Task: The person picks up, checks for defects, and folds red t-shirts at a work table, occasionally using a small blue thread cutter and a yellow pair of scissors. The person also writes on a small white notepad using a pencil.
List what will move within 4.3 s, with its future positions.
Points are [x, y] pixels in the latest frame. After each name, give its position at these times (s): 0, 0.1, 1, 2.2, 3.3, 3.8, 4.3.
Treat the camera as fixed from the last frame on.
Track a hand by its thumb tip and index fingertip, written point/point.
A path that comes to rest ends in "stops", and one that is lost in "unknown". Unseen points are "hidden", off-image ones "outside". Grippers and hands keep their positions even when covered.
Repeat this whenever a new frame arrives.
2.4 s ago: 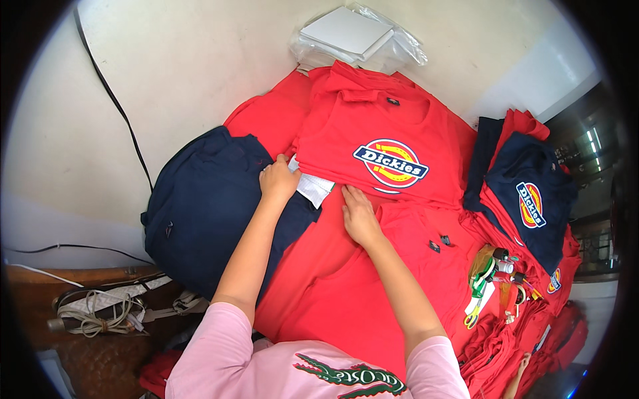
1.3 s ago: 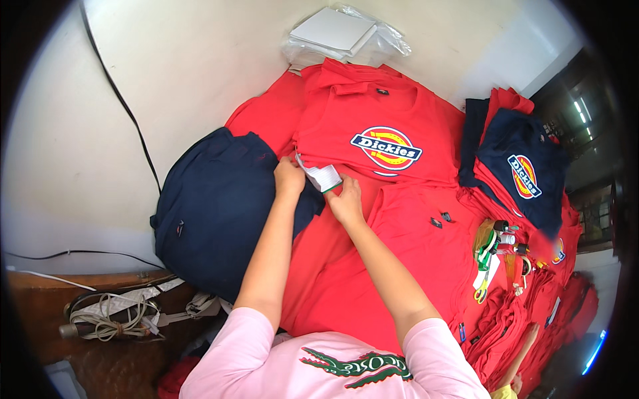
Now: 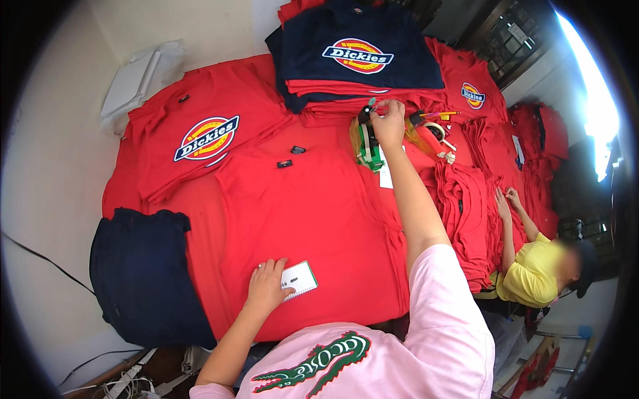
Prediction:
small white spiral notepad: [298, 280] [301, 286] [280, 267] [288, 260] [315, 251] stops
yellow pencil: [437, 114] [437, 114] [440, 116] [357, 266] [389, 259] [367, 244] [347, 240]
left hand: [291, 290]/[283, 264] [298, 293]/[286, 268] [276, 269]/[276, 261] [303, 277]/[269, 265] [308, 268]/[293, 249] [327, 285]/[319, 258] [329, 286]/[320, 258]
right hand: [375, 113]/[382, 106] [396, 110]/[399, 102] [443, 111]/[439, 114] [345, 263]/[339, 254] [365, 247]/[361, 244] [343, 228]/[352, 228] [320, 231]/[333, 239]

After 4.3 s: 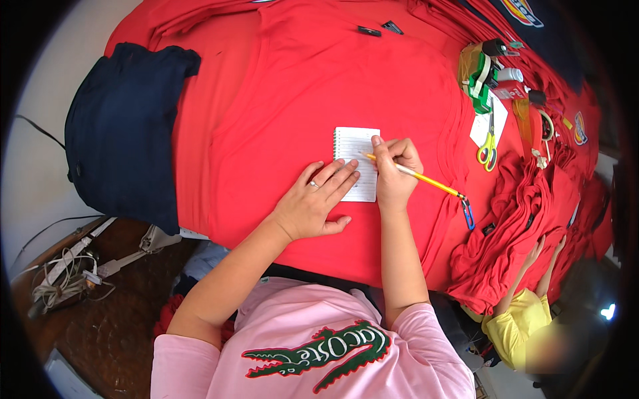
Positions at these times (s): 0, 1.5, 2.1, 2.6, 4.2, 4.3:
small white spiral notepad: [356, 163] [355, 160] [355, 161] [355, 156] [225, 50] [221, 51]
yellow pencil: [414, 175] [397, 178] [434, 197] [409, 213] [549, 90] [540, 70]
left hand: [347, 217]/[355, 174] [345, 215]/[353, 175] [334, 176]/[322, 139] [346, 156]/[329, 133] [239, 84]/[235, 65] [236, 85]/[236, 69]
right hand: [375, 139]/[387, 159] [352, 142]/[365, 159] [433, 201]/[422, 202] [403, 210]/[407, 215] [549, 88]/[551, 86] [539, 68]/[538, 66]

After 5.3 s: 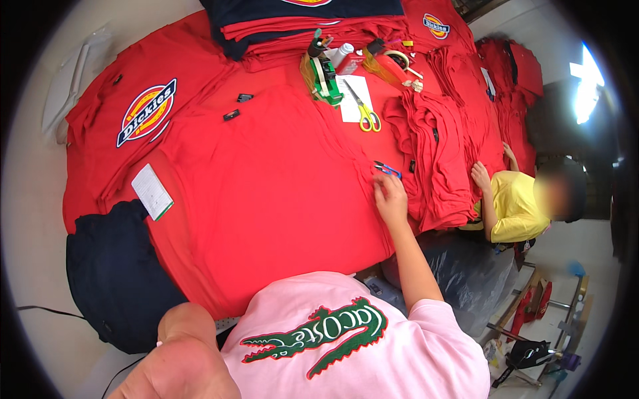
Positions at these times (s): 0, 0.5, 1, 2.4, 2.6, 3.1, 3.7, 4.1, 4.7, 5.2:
small blue thread cutter: [387, 170] [383, 172] [353, 164] [392, 232] [384, 231] [383, 223] [319, 234] [276, 241] [329, 261] [332, 239]
red t-shirt: [280, 195] [280, 195] [280, 195] [292, 208] [294, 205] [280, 211] [285, 209] [292, 206] [306, 214] [291, 228]
right hand: [379, 185]/[377, 179] [383, 176]/[385, 166] [347, 167]/[349, 155] [377, 237]/[381, 218] [365, 240]/[362, 232] [362, 236]/[366, 227] [361, 189]/[358, 183] [273, 245]/[262, 242] [310, 266]/[304, 266] [353, 204]/[350, 199]

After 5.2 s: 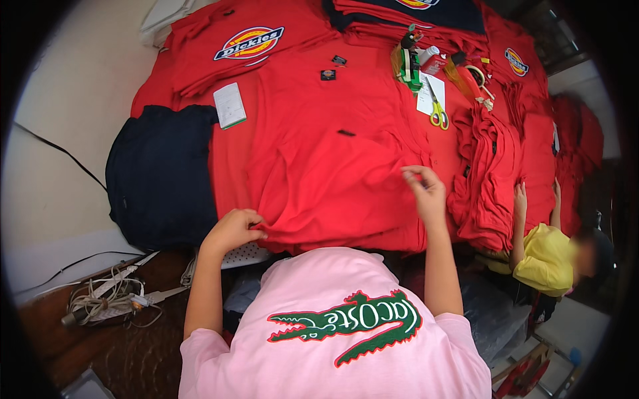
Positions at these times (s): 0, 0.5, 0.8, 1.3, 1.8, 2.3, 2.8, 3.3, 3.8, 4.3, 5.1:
small blue thread cutter: [379, 189] [388, 172] [393, 162] [357, 178] [364, 172] [361, 185] [356, 183] [427, 154] [448, 123] [468, 89] [440, 200]
red t-shirt: [339, 190] [341, 190] [340, 190] [344, 196] [347, 198] [341, 200] [342, 202] [360, 200] [354, 228] [348, 157] [338, 168]
left hand: [263, 237]/[264, 228] [289, 152]/[291, 152] [300, 152]/[308, 144] [332, 175]/[337, 165] [340, 177]/[343, 166] [327, 169]/[331, 165] [331, 175]/[336, 173] [317, 173]/[322, 169] [170, 238]/[211, 211] [229, 78]/[249, 89] [250, 190]/[246, 193]
right hand: [407, 175]/[405, 170] [384, 144]/[393, 152] [370, 156]/[373, 152] [351, 170]/[353, 165] [352, 167]/[351, 168] [348, 185]/[357, 176] [345, 183]/[351, 178] [410, 147]/[413, 146] [501, 203]/[497, 189] [453, 87]/[451, 80] [433, 196]/[432, 201]

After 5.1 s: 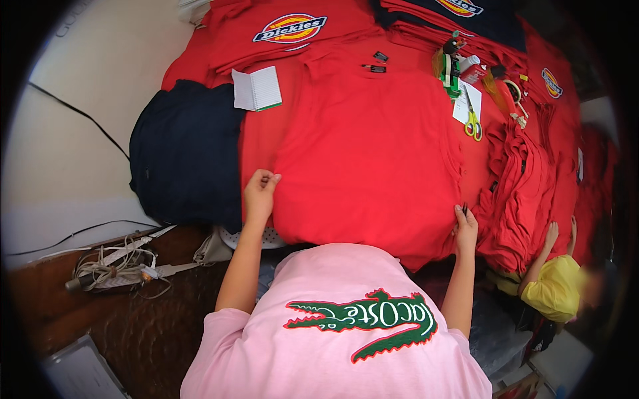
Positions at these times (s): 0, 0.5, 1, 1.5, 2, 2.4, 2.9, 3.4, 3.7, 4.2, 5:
small blue thread cutter: [464, 210] [527, 127] [455, 222] [475, 211] [481, 181] [474, 188] [465, 196] [445, 213] [412, 207] [398, 208] [398, 209]
red t-shirt: [369, 165] [388, 129] [373, 136] [373, 137] [378, 138] [374, 134] [382, 134] [390, 132] [404, 133] stops
left hand: [278, 175]/[273, 177] [271, 42]/[269, 40] [249, 174]/[249, 163] [263, 170]/[263, 169] [266, 122]/[266, 122] [266, 143]/[270, 139] [297, 142]/[297, 134] [333, 182]/[350, 183] [378, 188]/[386, 155] [376, 199]/[376, 158] [381, 203]/[380, 156]
right hand: [458, 206]/[456, 211] [520, 119]/[512, 116] [448, 220]/[449, 209] [463, 211]/[463, 207] [472, 180]/[477, 173] [471, 186]/[477, 175] [462, 203]/[469, 198] [447, 202]/[442, 198] [394, 208]/[393, 209] [383, 208]/[381, 209] [390, 206]/[384, 211]

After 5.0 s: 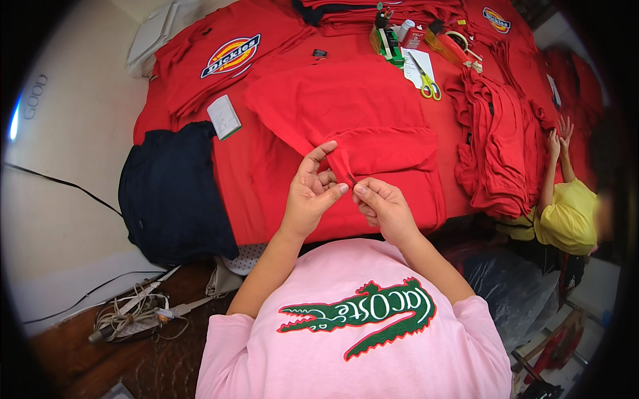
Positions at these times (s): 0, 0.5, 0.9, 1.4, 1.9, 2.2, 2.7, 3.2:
small blue thread cutter: [357, 188] [453, 142] [451, 148] [451, 148] [451, 148] [451, 148] [451, 148] hidden
yellow-handled scissors: [427, 80] [427, 80] [427, 80] [420, 86] [379, 171] [376, 174] [367, 175] [425, 122]
left hand: [347, 188]/[333, 145] [339, 187]/[326, 144] [329, 188]/[318, 154] [319, 207]/[326, 195] [354, 165]/[346, 127] [354, 158]/[337, 114] [349, 162]/[319, 114] [310, 221]/[339, 211]
right hand: [358, 188]/[355, 196] [448, 141]/[453, 141] [414, 122]/[417, 111] [424, 94]/[432, 95] [386, 202]/[397, 187] [385, 207]/[399, 191] [378, 204]/[388, 193] [431, 137]/[439, 136]

